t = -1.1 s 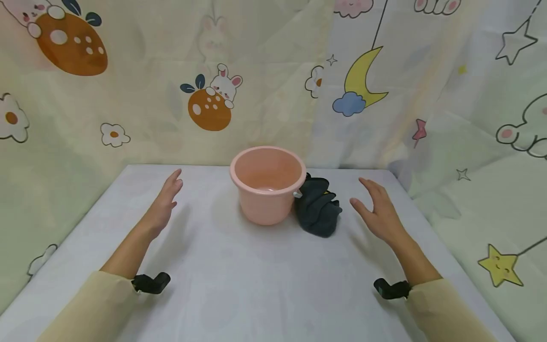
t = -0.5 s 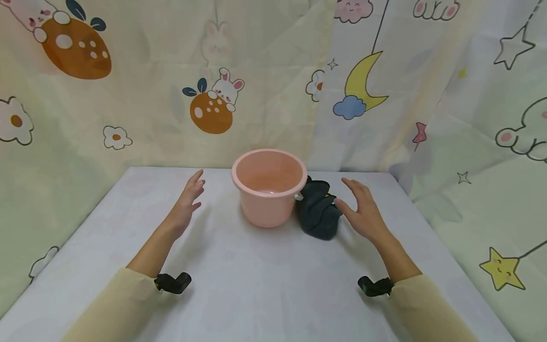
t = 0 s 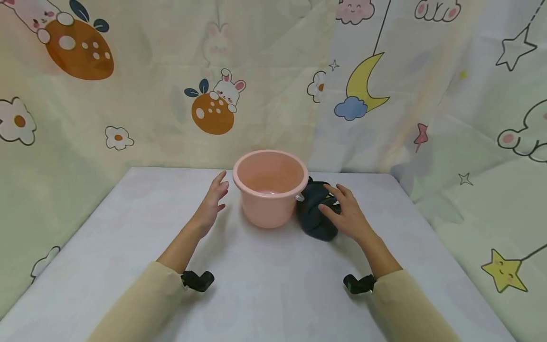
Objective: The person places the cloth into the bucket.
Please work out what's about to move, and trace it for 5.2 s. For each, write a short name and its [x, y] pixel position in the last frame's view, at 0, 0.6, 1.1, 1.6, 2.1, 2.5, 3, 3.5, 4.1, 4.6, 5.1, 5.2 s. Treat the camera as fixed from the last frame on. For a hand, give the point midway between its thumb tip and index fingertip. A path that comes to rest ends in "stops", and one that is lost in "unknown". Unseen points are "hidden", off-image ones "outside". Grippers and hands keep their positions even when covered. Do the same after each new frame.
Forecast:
dark gray cloth: [317, 210] [314, 211] [315, 211] [320, 204] [327, 200] [333, 196] [337, 184] [340, 175] [339, 164] [332, 158] [321, 155] [316, 155]
left hand: [226, 177] [239, 175] stops
right hand: [326, 196] [314, 206] [318, 218] [326, 211] [335, 203] [342, 199] [347, 188] [351, 179] [350, 167] [345, 160] [335, 157] [330, 157]

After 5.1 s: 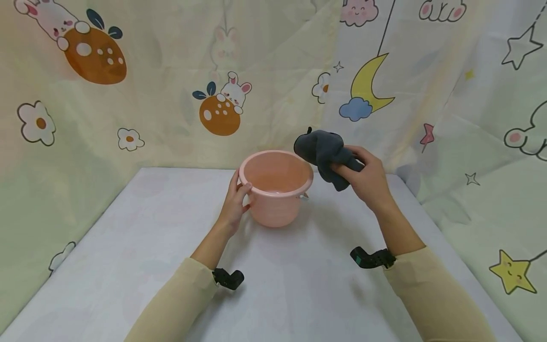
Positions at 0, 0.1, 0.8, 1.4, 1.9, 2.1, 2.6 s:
dark gray cloth: [325, 155] [320, 155] [293, 164] [281, 166] [271, 173] [269, 173] [274, 188]
right hand: [339, 156] [334, 156] [304, 162] [286, 164] [275, 170] stops

